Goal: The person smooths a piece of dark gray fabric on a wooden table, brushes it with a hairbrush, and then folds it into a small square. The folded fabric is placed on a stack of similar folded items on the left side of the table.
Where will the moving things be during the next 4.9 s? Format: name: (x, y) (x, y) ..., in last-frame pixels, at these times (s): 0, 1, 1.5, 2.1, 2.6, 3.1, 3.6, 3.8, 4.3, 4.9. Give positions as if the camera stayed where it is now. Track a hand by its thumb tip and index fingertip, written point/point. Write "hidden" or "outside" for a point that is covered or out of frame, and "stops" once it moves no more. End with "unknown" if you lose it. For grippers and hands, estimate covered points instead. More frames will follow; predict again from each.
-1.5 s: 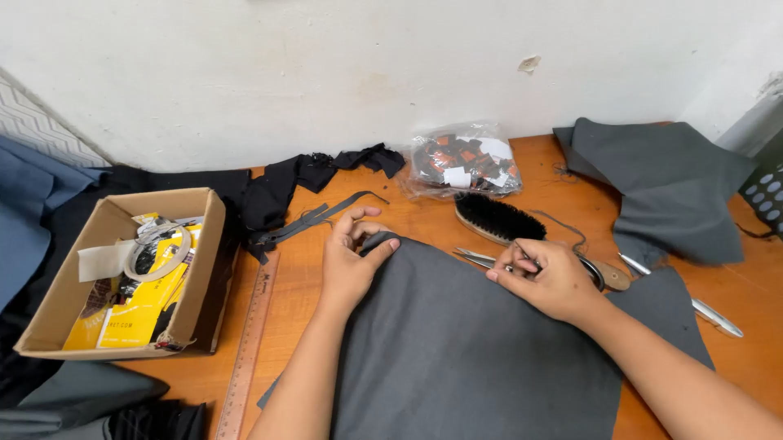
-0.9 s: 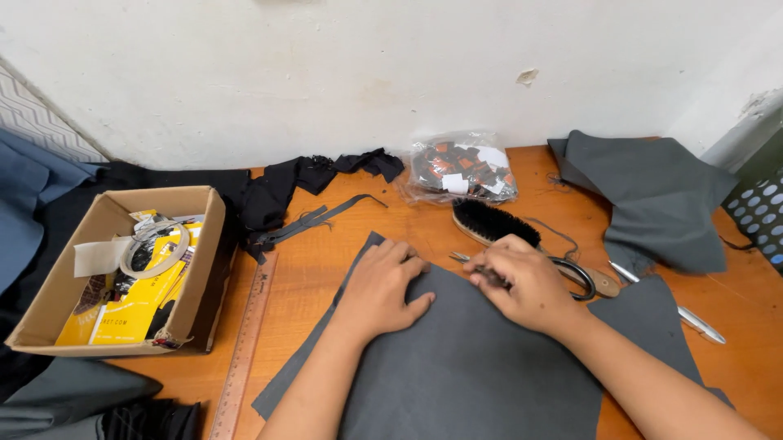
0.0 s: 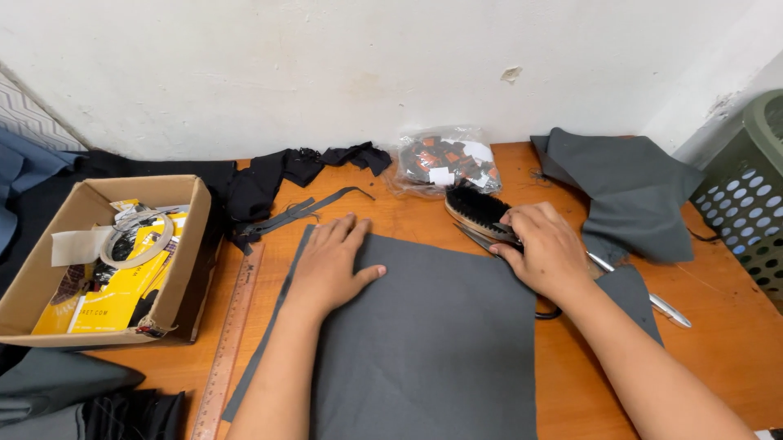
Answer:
dark gray rectangular fabric piece: (404, 348) (404, 339) (372, 330) (380, 365) (386, 363) (382, 369) (387, 407) (382, 411) (385, 379) (372, 371)
left hand: (382, 271)/(367, 221) (427, 304)/(423, 260) (503, 400)/(495, 322) outside outside outside outside outside outside/(367, 405) (361, 408)/(348, 348)
right hand: (501, 247)/(518, 241) (551, 213)/(554, 195) (574, 189)/(576, 172) (612, 171)/(586, 184) outside/(697, 182) (554, 366)/(524, 321) outside outside (526, 410)/(504, 376) (562, 266)/(551, 246)

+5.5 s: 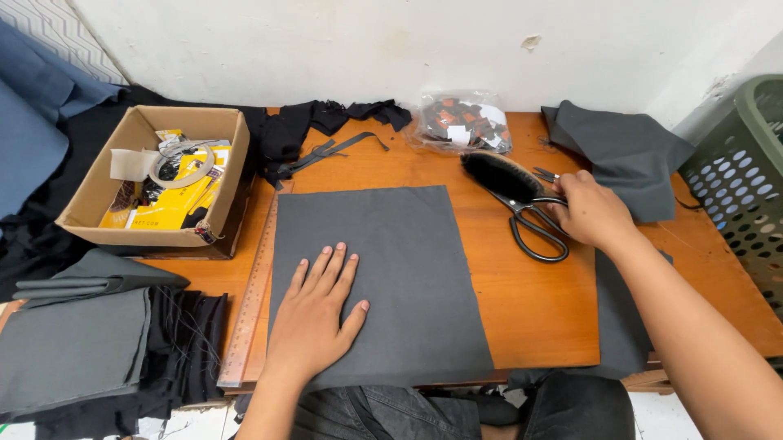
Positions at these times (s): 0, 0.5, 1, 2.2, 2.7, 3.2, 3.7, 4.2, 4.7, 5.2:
dark gray rectangular fabric piece: (373, 281) (374, 281) (370, 281) (357, 275) (365, 282) (377, 291) (382, 302) (382, 301) (368, 322) (367, 321)
wooden hairbrush with black bristles: (516, 185) (564, 165) (529, 215) (447, 277) (451, 219) (487, 188) (518, 183) (528, 189) stops
left hand: (366, 302)/(355, 254) (369, 305)/(353, 248) (378, 301)/(361, 250) (364, 284)/(342, 238) (374, 294)/(355, 244) (385, 327)/(374, 268) (376, 365)/(379, 294) (374, 363)/(380, 297) (358, 389)/(363, 316) (359, 389)/(363, 316)
right hand: (552, 206)/(558, 197) (597, 187)/(588, 171) (560, 237)/(557, 213) (495, 309)/(466, 276) (493, 256)/(469, 219) (532, 230)/(503, 187) (549, 220)/(532, 182) (468, 233)/(441, 237) (486, 231)/(448, 239) (458, 260)/(433, 260)

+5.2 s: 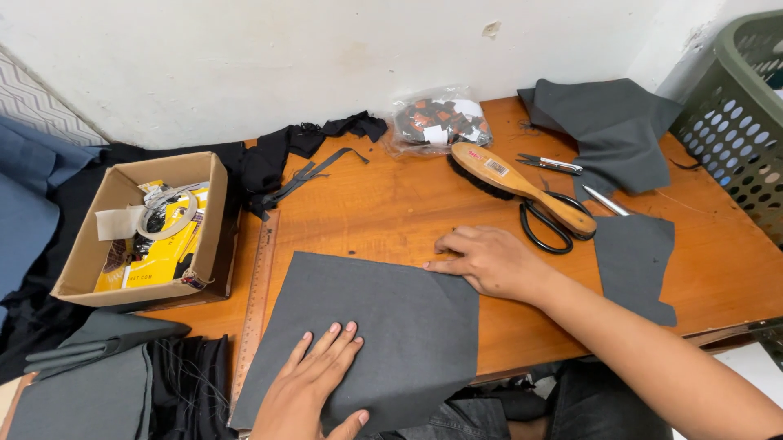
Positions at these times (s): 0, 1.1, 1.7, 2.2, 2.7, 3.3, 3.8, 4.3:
dark gray rectangular fabric piece: (369, 340) (368, 306) (359, 293) (353, 294) (338, 297) (362, 299) (362, 297) (371, 301)
left hand: (369, 411)/(362, 337) (376, 330)/(362, 284) (359, 287)/(333, 247) (456, 332)/(433, 277) (429, 337)/(408, 282) (448, 302)/(438, 254) (450, 303)/(437, 253) (422, 264)/(412, 214)
right hand: (451, 264)/(426, 268) (532, 224)/(518, 215) (489, 345)/(471, 304) (480, 344)/(462, 309) (515, 347)/(500, 314) (476, 320)/(468, 270) (457, 324)/(456, 271) (466, 325)/(454, 277)

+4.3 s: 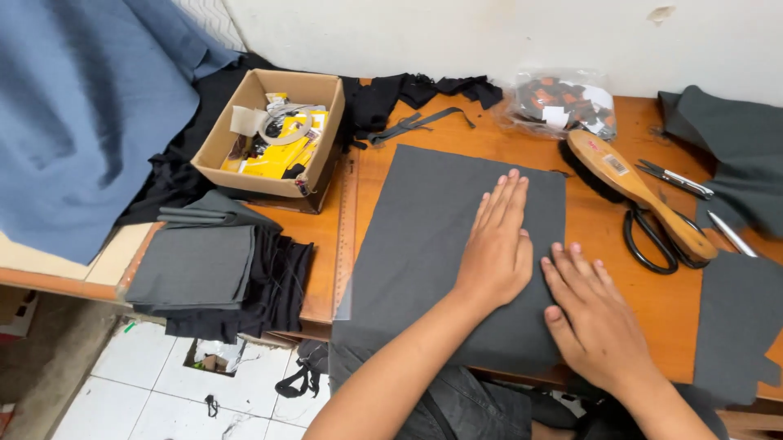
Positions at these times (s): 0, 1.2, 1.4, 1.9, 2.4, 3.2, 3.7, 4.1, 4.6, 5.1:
dark gray rectangular fabric piece: (455, 254) (509, 261) (505, 261) (504, 260) (505, 266) (507, 259) (468, 217) (467, 222) (458, 209) (462, 209)
left hand: (518, 233)/(524, 182) (426, 312)/(436, 282) (445, 302)/(440, 267) (426, 283)/(419, 236) (439, 336)/(431, 282) (414, 243)/(389, 209) (439, 245)/(440, 210) (481, 267)/(479, 223) (507, 263)/(509, 226) (508, 263)/(510, 225)
right hand: (544, 305)/(542, 258) (556, 296)/(543, 257) (554, 304)/(544, 263) (553, 308)/(546, 267) (553, 310)/(547, 267) (559, 304)/(553, 262) (682, 350)/(686, 342) (533, 383)/(532, 357) (479, 352)/(485, 318) (453, 362)/(448, 342)

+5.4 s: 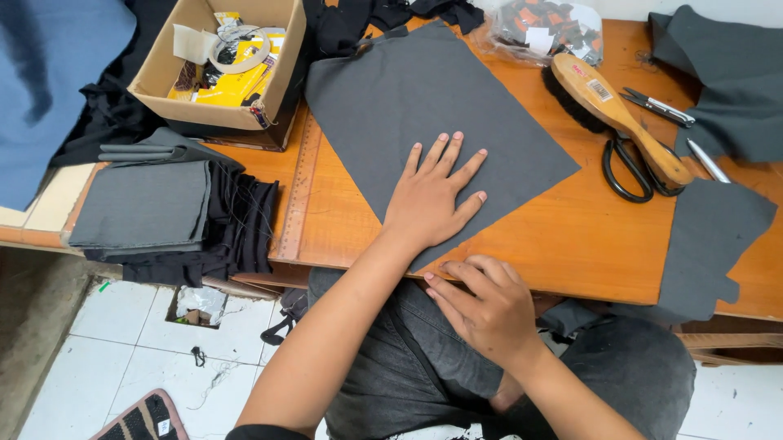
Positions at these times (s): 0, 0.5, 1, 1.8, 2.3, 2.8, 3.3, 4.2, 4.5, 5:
dark gray rectangular fabric piece: (434, 138) (434, 139) (430, 139) (468, 191) (431, 194) (413, 200) (381, 213) (383, 206) stops
left hand: (482, 194)/(484, 150) (479, 199)/(480, 164) (480, 202)/(482, 162) (484, 289)/(498, 240) (531, 191)/(538, 158) (504, 203)/(492, 158) (471, 210)/(453, 159) (483, 221)/(479, 175) (481, 219)/(478, 173) (480, 219)/(474, 169)
right hand: (432, 284)/(429, 277) (447, 276)/(448, 278) (493, 294)/(492, 297) (544, 308)/(569, 250) (562, 306)/(556, 250) (541, 182)/(538, 150) (507, 243)/(481, 202) (605, 150)/(641, 106) (594, 167)/(619, 124) (489, 232)/(486, 193)

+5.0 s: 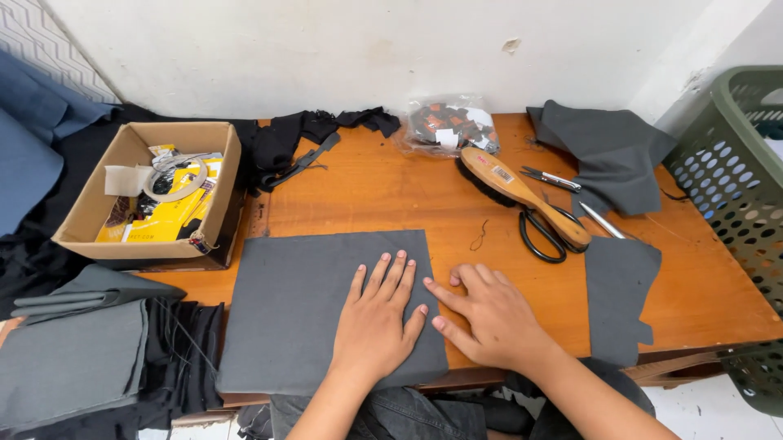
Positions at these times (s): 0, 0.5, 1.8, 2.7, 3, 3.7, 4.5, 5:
dark gray rectangular fabric piece: (333, 309) (328, 308) (334, 310) (324, 308) (321, 309) (324, 311) (369, 315) (386, 308)
left hand: (425, 306)/(411, 260) (433, 324)/(414, 264) (416, 312)/(413, 265) (398, 300)/(391, 256) (408, 299)/(393, 252) (394, 291)/(386, 249) (439, 298)/(439, 251) (434, 322)/(412, 268)
right hand: (435, 320)/(425, 281) (476, 296)/(468, 286) (459, 280)/(448, 239) (477, 295)/(470, 274) (437, 341)/(415, 304) (429, 362)/(412, 323) (448, 295)/(435, 282) (464, 326)/(455, 267)

